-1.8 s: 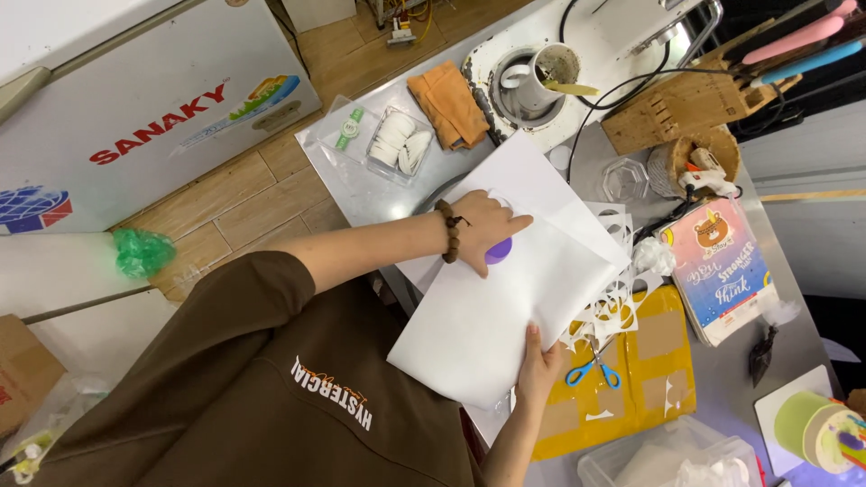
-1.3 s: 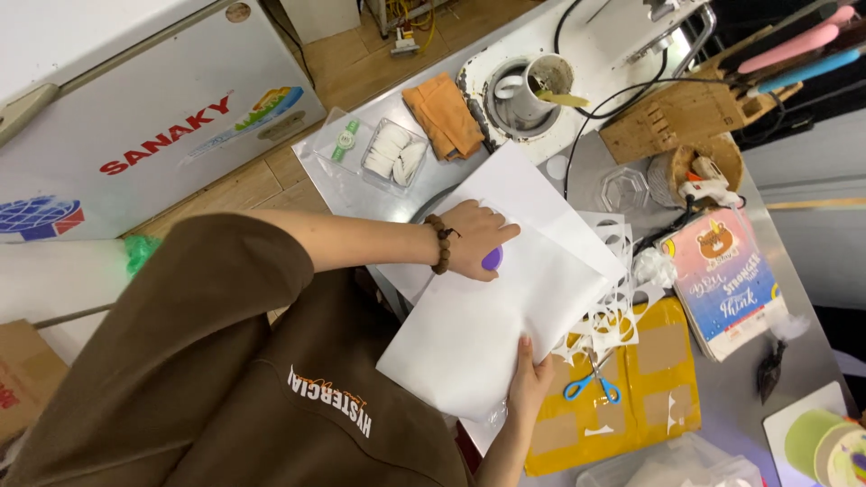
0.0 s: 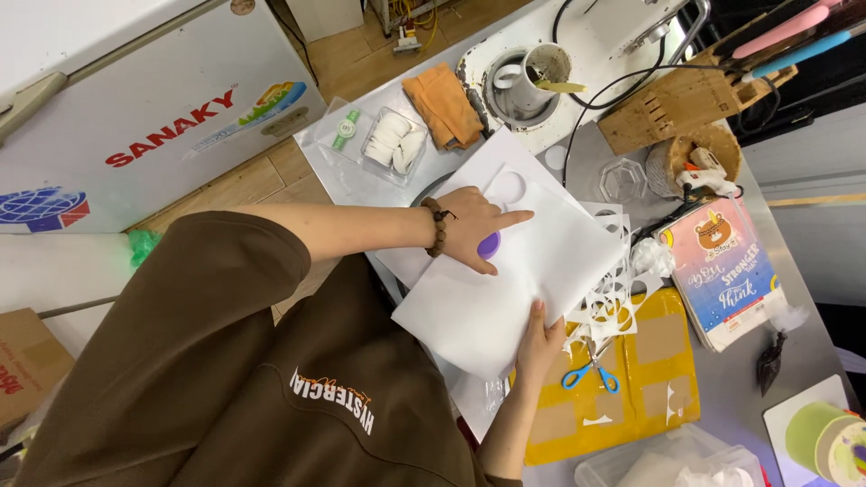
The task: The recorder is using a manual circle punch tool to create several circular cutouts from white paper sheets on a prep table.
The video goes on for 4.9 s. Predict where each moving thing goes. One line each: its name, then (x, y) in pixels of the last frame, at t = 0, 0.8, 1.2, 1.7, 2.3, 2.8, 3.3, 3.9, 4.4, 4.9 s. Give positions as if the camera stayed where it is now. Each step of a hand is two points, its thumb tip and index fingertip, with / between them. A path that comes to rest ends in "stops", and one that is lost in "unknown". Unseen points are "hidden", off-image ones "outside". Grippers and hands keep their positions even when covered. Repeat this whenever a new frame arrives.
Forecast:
white paper sheet with punched circles: (511, 271) (508, 268) (526, 265) (527, 247) (518, 243) (554, 247) (552, 223) (550, 223) (578, 256) (572, 262)
left hand: (488, 276)/(529, 209) (480, 258)/(482, 231) (488, 262)/(519, 208) (488, 265)/(514, 211) (478, 255)/(488, 228) (495, 253)/(524, 204) (495, 260)/(523, 210) (483, 248)/(519, 209) (501, 246)/(522, 187) (484, 261)/(505, 214)
right hand: (541, 302)/(542, 292) (538, 292)/(539, 284) (557, 297)/(559, 287) (559, 265)/(560, 256) (553, 261)/(555, 254) (584, 275)/(585, 265) (581, 250)/(582, 242) (578, 250)/(581, 241) (596, 289)/(600, 281) (576, 310)/(587, 304)

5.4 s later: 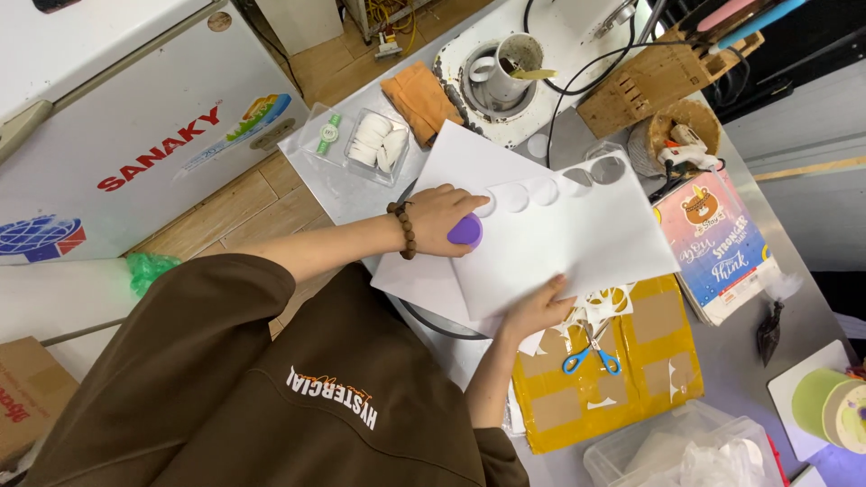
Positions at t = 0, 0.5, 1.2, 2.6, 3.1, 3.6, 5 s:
white paper sheet with punched circles: (558, 234) (546, 240) (539, 230) (529, 201) (525, 197) (527, 204) (511, 186)
plain white backing sheet: (463, 168) (462, 155) (462, 155) (435, 287) (441, 282) stops
left hand: (468, 249)/(483, 199) (461, 244)/(476, 203) (463, 239)/(465, 200) (467, 248)/(473, 201) (465, 248)/(467, 205) (466, 250)/(465, 205) (461, 251)/(463, 217)
right hand: (563, 278)/(571, 273) (527, 279)/(546, 276) (516, 268)/(527, 261) (481, 263)/(490, 259) (467, 266)/(479, 267) (468, 272)/(479, 271) (502, 256)/(500, 258)

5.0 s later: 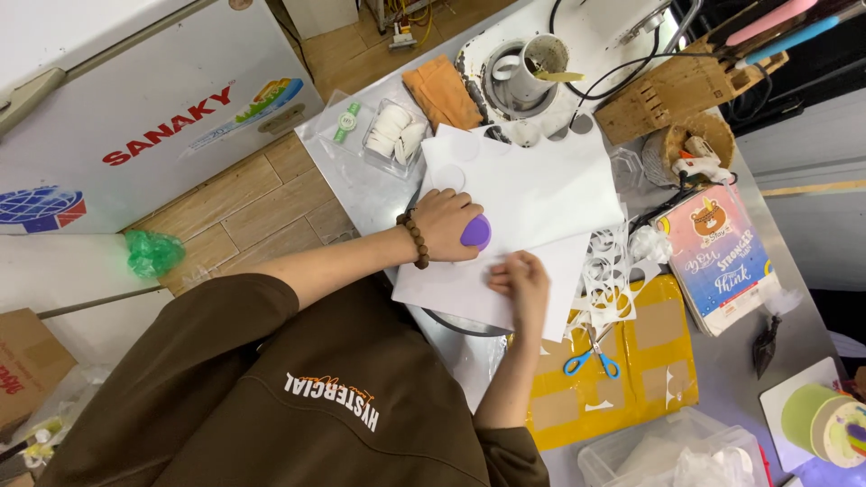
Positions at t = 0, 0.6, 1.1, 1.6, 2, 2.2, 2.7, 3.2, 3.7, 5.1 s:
white paper sheet with punched circles: (525, 187) (518, 176) (521, 171) (522, 181) (568, 200) (618, 228) (557, 236) (491, 209) (548, 268) (588, 275)
purple circle punch: (472, 231) (472, 232) (472, 231) (470, 237) (468, 234) (442, 256) stops
left hand: (472, 249)/(476, 214) (472, 251)/(474, 208) (472, 248)/(474, 205) (477, 250)/(476, 211) (482, 259)/(480, 202) (469, 290)/(472, 261) (490, 274)/(502, 267) (409, 219)/(424, 198) (423, 210)/(406, 158) (493, 234)/(495, 211)
right hand: (511, 256)/(509, 258) (519, 230)/(517, 242) (521, 228)/(518, 241) (520, 234)/(518, 247) (561, 250)/(560, 258) (581, 281)/(586, 281) (496, 290)/(510, 282) (501, 309)/(526, 285) (547, 349)/(558, 338) (579, 337)/(590, 322)

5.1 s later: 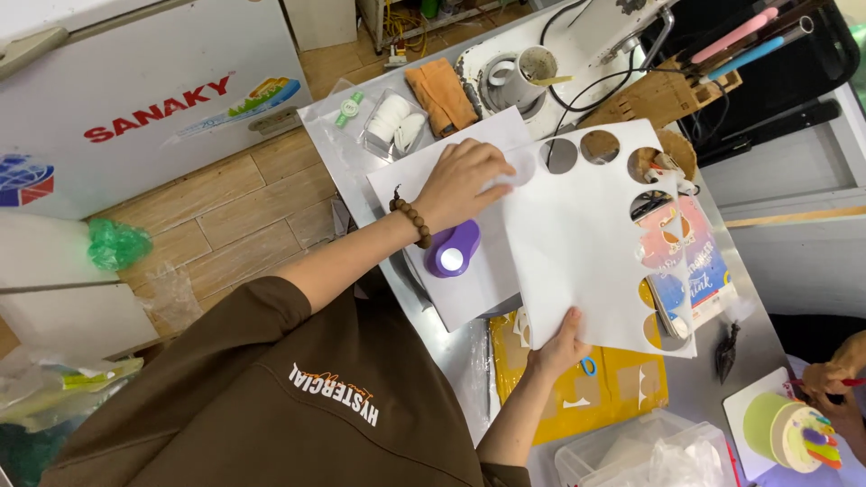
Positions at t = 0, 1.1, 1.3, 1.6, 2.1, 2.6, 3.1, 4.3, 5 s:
white paper sheet with punched circles: (589, 241) (554, 240) (544, 239) (518, 240) (519, 242) (513, 238) (505, 226) (502, 216) (484, 173)
purple circle punch: (453, 249) (457, 232) (459, 223) (466, 218) (468, 207) (459, 200) (464, 202) (461, 206) (463, 199)
plain white backing sheet: (474, 243) (444, 195) (446, 184) (451, 161) (474, 140) (473, 130) (521, 246) stops
left hand: (508, 191)/(511, 170) (446, 255)/(465, 194) (446, 246)/(467, 187) (477, 241)/(474, 174) (480, 219)/(470, 183) (476, 213)/(467, 181) (480, 218)/(470, 179) (475, 214)/(464, 187) (479, 212)/(462, 179)
right hand: (574, 308)/(583, 296) (537, 303)/(557, 293) (528, 302)/(542, 294) (503, 299)/(520, 292) (498, 302)/(515, 295) (495, 295)/(509, 287) (497, 285)/(500, 277) (507, 279)/(509, 267) (489, 240)/(487, 238)

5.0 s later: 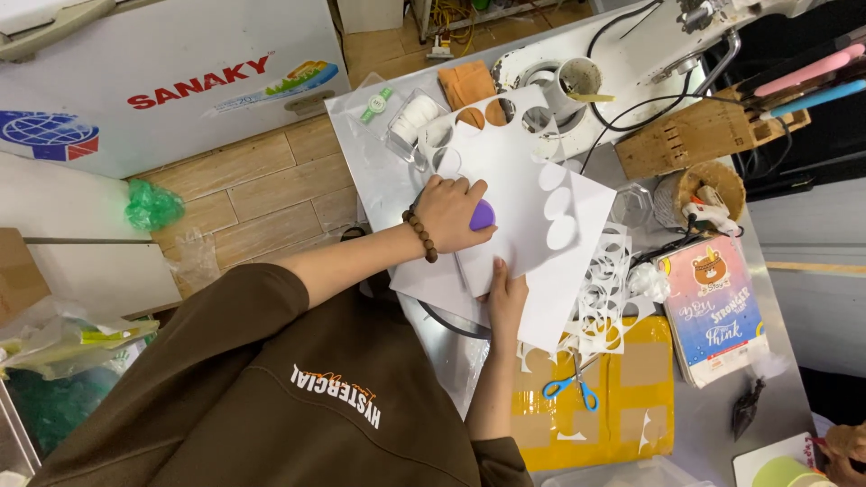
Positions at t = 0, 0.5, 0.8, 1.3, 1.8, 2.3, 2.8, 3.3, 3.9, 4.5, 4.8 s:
white paper sheet with punched circles: (503, 189) (502, 192) (509, 197) (497, 176) (488, 170) (501, 181) (564, 248) (521, 281) (519, 310) (548, 251) (548, 252)
purple circle punch: (476, 215) (471, 217) (472, 217) (476, 218) (474, 214) (475, 214) (457, 209) (457, 209) (457, 209) (472, 217) (472, 221)
left hand: (490, 233)/(477, 196) (484, 230)/(472, 201) (484, 230)/(473, 201) (490, 232)/(475, 196) (488, 229)/(471, 196) (491, 220)/(481, 190) (492, 292)/(481, 255) (442, 291)/(448, 276) (466, 268)/(477, 245) (491, 190)/(485, 175) (490, 193)/(485, 182)
right hand: (500, 260)/(499, 257) (497, 260)/(498, 260) (501, 265)/(498, 265) (486, 246)/(494, 258) (485, 243)/(493, 247) (489, 242)/(499, 248) (510, 294)/(517, 299) (502, 378)/(498, 378) (498, 343)/(511, 339) (529, 276)/(532, 275) (532, 277)/(538, 278)

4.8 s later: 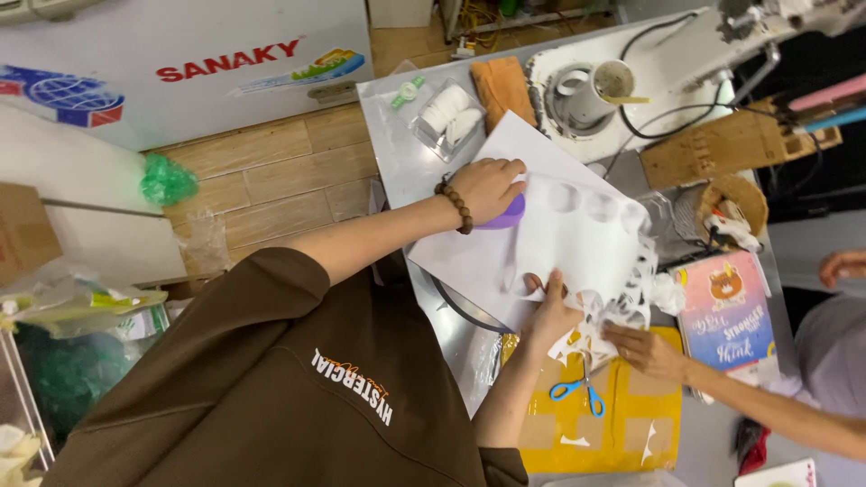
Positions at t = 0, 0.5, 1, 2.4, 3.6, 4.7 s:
white paper sheet with punched circles: (574, 246) (554, 231) (555, 220) (550, 200) (547, 186) (563, 207)
left hand: (522, 185)/(517, 174) (524, 191)/(516, 181) (526, 222)/(495, 195) (513, 216)/(500, 177) (514, 217)/(497, 180) (523, 220)/(514, 184)
right hand: (554, 272)/(560, 273) (524, 253)/(529, 254) (525, 250)/(530, 249) (509, 242)/(516, 239) (510, 231)/(508, 235) (528, 249)/(526, 255)

